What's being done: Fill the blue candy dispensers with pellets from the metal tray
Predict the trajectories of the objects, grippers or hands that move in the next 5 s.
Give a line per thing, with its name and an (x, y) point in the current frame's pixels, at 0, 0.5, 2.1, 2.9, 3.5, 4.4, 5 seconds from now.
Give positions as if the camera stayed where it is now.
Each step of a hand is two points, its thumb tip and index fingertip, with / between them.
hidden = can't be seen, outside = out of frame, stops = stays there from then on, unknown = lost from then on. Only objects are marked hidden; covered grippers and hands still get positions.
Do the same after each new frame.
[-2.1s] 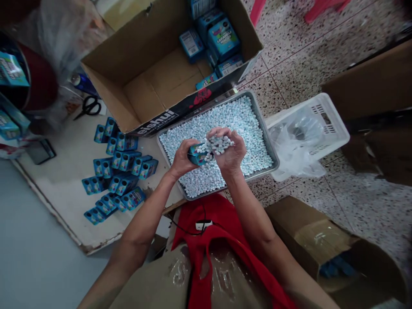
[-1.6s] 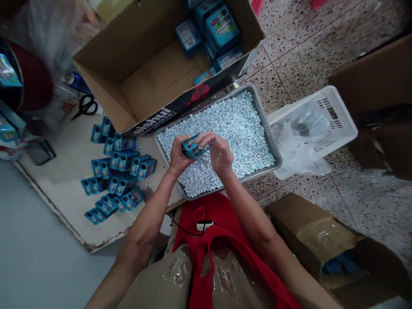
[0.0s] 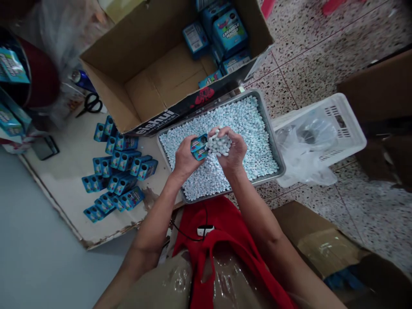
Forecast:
pair of blue candy dispensers: (200, 147) (199, 153) (138, 207) hidden hidden (133, 187) (133, 187)
pair of blue candy dispensers: (229, 32) (229, 32) (229, 32) (219, 37) (194, 51) (193, 153) (180, 173)
left hand: (203, 156)/(199, 138) (201, 162)/(201, 143) (151, 199)/(134, 203) (170, 91)/(166, 87) (170, 79)/(160, 63) (205, 162)/(186, 154) (182, 180)/(180, 170)
right hand: (229, 130)/(221, 139) (235, 132)/(229, 149) (223, 155)/(229, 155) (209, 48)/(224, 29) (199, 73)/(206, 22) (190, 176)/(205, 148) (204, 125)/(197, 116)

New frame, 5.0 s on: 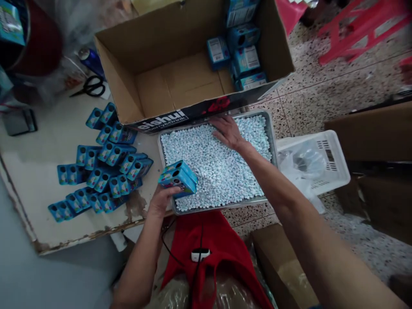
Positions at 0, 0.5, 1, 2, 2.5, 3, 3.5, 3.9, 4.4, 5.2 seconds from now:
pair of blue candy dispensers: (178, 179) (203, 175) (201, 170) (210, 160) (217, 158) (194, 146) (204, 155) (202, 161) (203, 164) (193, 161)
left hand: (181, 187)/(178, 176) (211, 189)/(202, 169) (204, 181)/(194, 161) (215, 174)/(207, 153) (219, 170)/(211, 148) (202, 164)/(191, 138) (213, 169)/(199, 148) (202, 166)/(200, 148) (210, 174)/(206, 155) (201, 176)/(189, 153)
right hand: (213, 133)/(207, 123) (218, 145)/(214, 142) unknown

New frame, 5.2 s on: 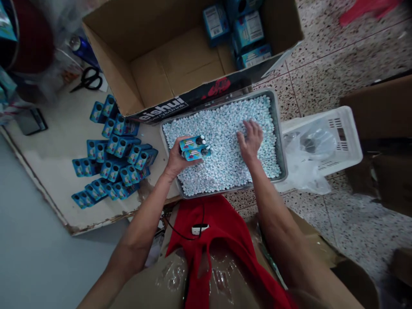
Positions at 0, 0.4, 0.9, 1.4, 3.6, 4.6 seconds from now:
pair of blue candy dispensers: (194, 149) (194, 153) (202, 157) (208, 146) (65, 171) (65, 171)
pair of blue candy dispensers: (245, 5) (245, 5) (245, 5) (245, 5) outside outside
left hand: (203, 163)/(190, 141) (198, 163)/(187, 145) (198, 167)/(197, 151) (217, 163)/(204, 140) (42, 111)/(35, 102) outside
right hand: (235, 132)/(241, 124) (222, 137)/(221, 137) (225, 140)/(214, 156) (246, 147)/(239, 146) (221, 25)/outside outside

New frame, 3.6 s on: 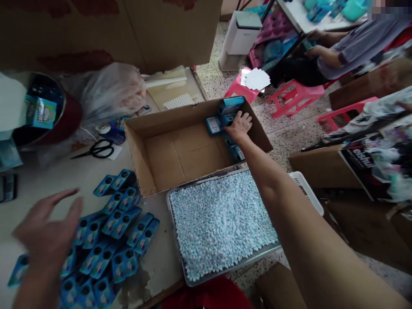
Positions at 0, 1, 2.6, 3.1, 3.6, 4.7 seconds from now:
pair of blue candy dispensers: (232, 113) (250, 123) (197, 236) (231, 236) (241, 237) (257, 228)
left hand: (79, 199)/(77, 190) (228, 121)/(224, 121) (182, 227)/(180, 227) (219, 243)/(210, 222) (223, 236)/(211, 218) (240, 224)/(229, 205)
right hand: (225, 129)/(239, 115) (255, 130)/(254, 122) (216, 199)/(207, 190) (223, 207)/(217, 200) (239, 204)/(234, 206) (285, 212)/(271, 220)

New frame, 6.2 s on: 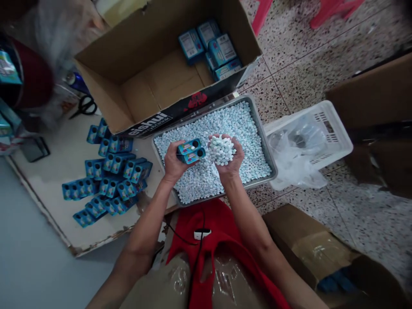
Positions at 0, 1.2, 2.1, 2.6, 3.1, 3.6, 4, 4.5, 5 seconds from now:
pair of blue candy dispensers: (191, 152) (201, 153) (206, 150) (195, 157) (187, 155) (194, 159) (195, 165) (122, 241) (103, 226)
blue candy dispenser: (222, 50) (222, 50) (222, 50) (222, 50) (222, 50) (222, 50) (222, 50) (222, 50) (211, 56)
left hand: (199, 161)/(184, 144) (210, 163)/(196, 147) (209, 165)/(200, 142) (203, 169)/(191, 150) (195, 167)/(181, 149) (201, 176)/(184, 151) (197, 183)/(182, 158) (120, 239)/(106, 250) (76, 162)/(61, 152)
right hand: (232, 138)/(222, 139) (217, 146)/(209, 158) unknown

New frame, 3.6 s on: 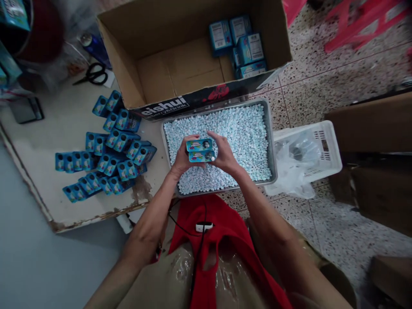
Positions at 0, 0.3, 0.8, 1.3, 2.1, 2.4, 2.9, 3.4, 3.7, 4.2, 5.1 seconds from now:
pair of blue candy dispensers: (201, 150) (201, 156) (112, 220) (93, 203) stops
blue candy dispenser: (220, 36) (220, 36) (220, 36) (220, 36) (190, 20) (188, 38) (195, 112) (187, 123) (188, 123) (204, 143) (187, 151)
blue candy dispenser: (250, 49) (250, 49) (250, 49) (239, 50) (225, 38) (205, 79) (212, 127) (217, 138) (203, 141) (199, 153) (193, 157)
left hand: (208, 167)/(196, 140) (204, 173)/(194, 145) (113, 218)/(95, 226) (87, 126)/(75, 111) (196, 39)/(185, 13) (188, 51)/(182, 46) (200, 113)/(198, 109) (194, 117)/(188, 114) (192, 130)/(185, 119) (205, 168)/(202, 139) (198, 161)/(186, 148)
right hand: (204, 160)/(206, 136) (202, 168)/(202, 150) (179, 172)/(175, 164) (235, 52)/(249, 46) (225, 67)/(233, 21) (224, 98)/(209, 61) (208, 130)/(220, 110) (222, 139)/(227, 124) (207, 153)/(211, 126) (202, 160)/(207, 131) (241, 157)/(237, 151)

